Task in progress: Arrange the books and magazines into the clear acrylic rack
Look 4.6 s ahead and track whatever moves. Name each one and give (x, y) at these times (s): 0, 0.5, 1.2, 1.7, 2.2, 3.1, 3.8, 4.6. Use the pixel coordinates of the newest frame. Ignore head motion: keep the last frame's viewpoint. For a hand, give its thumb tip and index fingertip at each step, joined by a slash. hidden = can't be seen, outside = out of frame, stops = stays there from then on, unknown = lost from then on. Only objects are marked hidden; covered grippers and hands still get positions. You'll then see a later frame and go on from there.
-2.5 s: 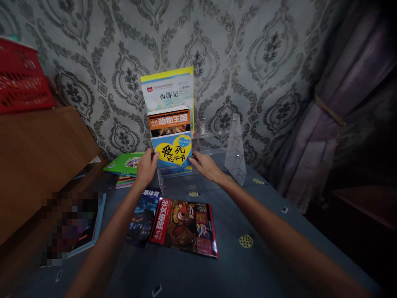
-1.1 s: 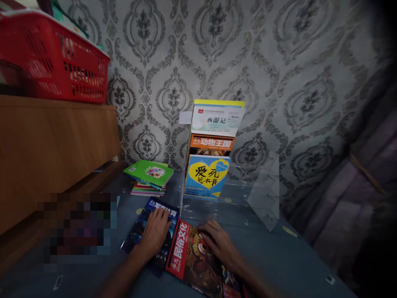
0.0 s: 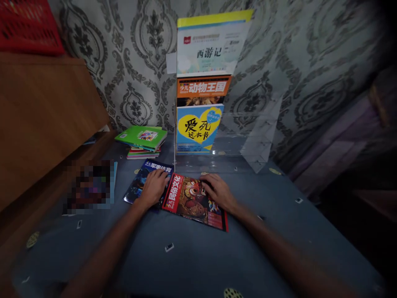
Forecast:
red folk culture magazine: (195, 200) (198, 206) (194, 213) (194, 212) (198, 215) (203, 227) (230, 220) (207, 221)
left hand: (167, 178)/(169, 175) (177, 187)/(177, 178) (179, 198)/(188, 191) (179, 198)/(188, 193) (179, 198)/(187, 193) (166, 222)/(190, 212) (191, 214)/(202, 207) (196, 218)/(197, 219)
right hand: (202, 182)/(197, 181) (203, 189)/(198, 187) (195, 205)/(181, 189) (193, 200)/(185, 183) (200, 205)/(196, 186) (219, 239)/(212, 212) (293, 207)/(236, 206) (223, 202)/(219, 200)

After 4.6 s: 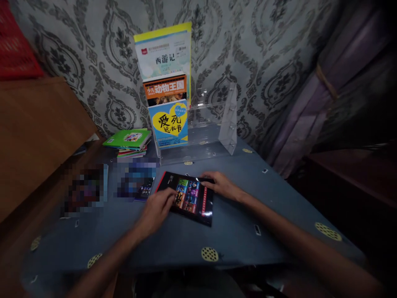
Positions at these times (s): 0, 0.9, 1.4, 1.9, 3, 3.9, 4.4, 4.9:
red folk culture magazine: (185, 197) (186, 196) (186, 196) (186, 196) (183, 196) (178, 168) (156, 162) (163, 150)
left hand: (174, 196)/(178, 198) (172, 184)/(174, 178) (169, 186)/(172, 178) (195, 239)/(202, 220) (184, 212)/(194, 200) (161, 175)/(166, 177) (143, 159)/(150, 154) (148, 147)/(152, 143)
right hand: (200, 181)/(198, 182) (192, 197)/(194, 179) (196, 198)/(197, 180) (199, 201)/(195, 185) (197, 199)/(192, 193) (190, 170)/(188, 159) (168, 169)/(164, 168) (175, 155)/(171, 155)

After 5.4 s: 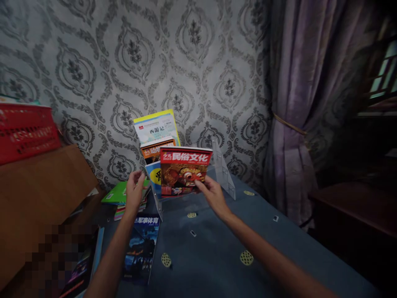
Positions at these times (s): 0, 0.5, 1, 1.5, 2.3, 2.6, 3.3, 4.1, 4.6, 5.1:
red folk culture magazine: (184, 171) (208, 170) (219, 154) (189, 150) (167, 160) (182, 163) hidden hidden hidden hidden
blue book with yellow heart: (156, 177) (168, 177) (170, 177) (172, 177) (169, 177) stops
left hand: (145, 173)/(142, 172) (157, 166)/(154, 167) (163, 163)/(166, 160) (165, 167)/(168, 164) (151, 161)/(148, 158) (149, 168)/(150, 167) (152, 174)/(154, 172) (144, 160)/(145, 161) (146, 164)/(148, 158) (145, 166)/(147, 158)
right hand: (195, 180)/(190, 178) (220, 180)/(215, 177) (229, 164)/(224, 163) (201, 155)/(199, 157) (180, 173)/(182, 177) (186, 177)/(184, 174) (184, 181)/(179, 177) (184, 161)/(179, 159) (181, 162)/(176, 165) (182, 164)/(176, 166)

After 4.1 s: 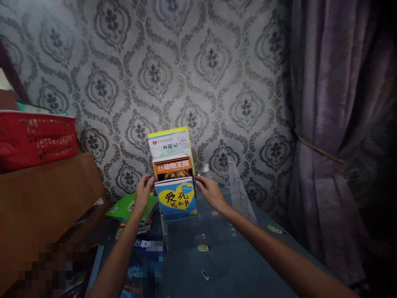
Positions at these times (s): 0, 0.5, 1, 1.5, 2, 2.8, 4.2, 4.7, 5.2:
left hand: (154, 177)/(154, 177) (155, 180)/(158, 174) (153, 183)/(157, 174) (148, 206)/(151, 201) (148, 203)/(153, 193) (151, 202)/(154, 193) (159, 188)/(163, 189) (147, 198)/(152, 196) (149, 210)/(153, 208)
right hand: (196, 182)/(191, 179) (192, 183)/(187, 185) (194, 185)/(187, 186) (200, 202)/(198, 198) (201, 199)/(200, 194) (187, 202)/(190, 191) (182, 183)/(185, 183) (184, 192)/(187, 185) (191, 203)/(196, 198)

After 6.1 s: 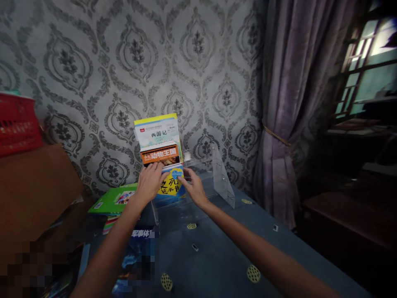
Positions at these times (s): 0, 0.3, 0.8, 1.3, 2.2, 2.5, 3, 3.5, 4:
dark blue military sports magazine: (136, 262) (136, 262) (136, 262) (136, 262) (129, 269) (132, 280) outside outside outside
left hand: (168, 172)/(164, 170) (167, 171)/(163, 170) (167, 171)/(163, 170) (159, 178)/(157, 170) (136, 252)/(130, 239) (122, 261)/(116, 256) (133, 278)/(127, 273) (134, 281)/(128, 272) (136, 270)/(133, 254)
right hand: (179, 176)/(179, 170) (180, 177)/(179, 171) (195, 180)/(190, 177) (192, 203)/(186, 201) (158, 265)/(152, 257) (149, 273)/(145, 269) (138, 294)/(130, 279) (152, 279)/(155, 249) (144, 282)/(146, 251)

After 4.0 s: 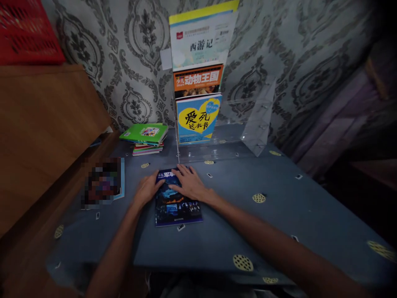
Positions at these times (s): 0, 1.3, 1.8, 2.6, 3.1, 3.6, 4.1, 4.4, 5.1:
dark blue military sports magazine: (177, 197) (176, 197) (175, 196) (181, 182) (181, 179) (182, 179) (186, 173) (194, 162) (230, 150)
left hand: (163, 180)/(160, 171) (169, 191)/(166, 179) (166, 188)/(162, 181) (169, 181)/(170, 170) (171, 183)/(173, 178) (172, 183)/(174, 177) (176, 176)/(176, 171) (184, 165)/(185, 162) (199, 100)/(197, 91)
right hand: (169, 186)/(170, 171) (178, 210)/(175, 191) (180, 210)/(177, 188) (199, 182)/(194, 182) (196, 181)/(192, 179) (199, 177)/(190, 174) (205, 171)/(196, 171) (215, 162)/(204, 162) (254, 155)/(237, 150)

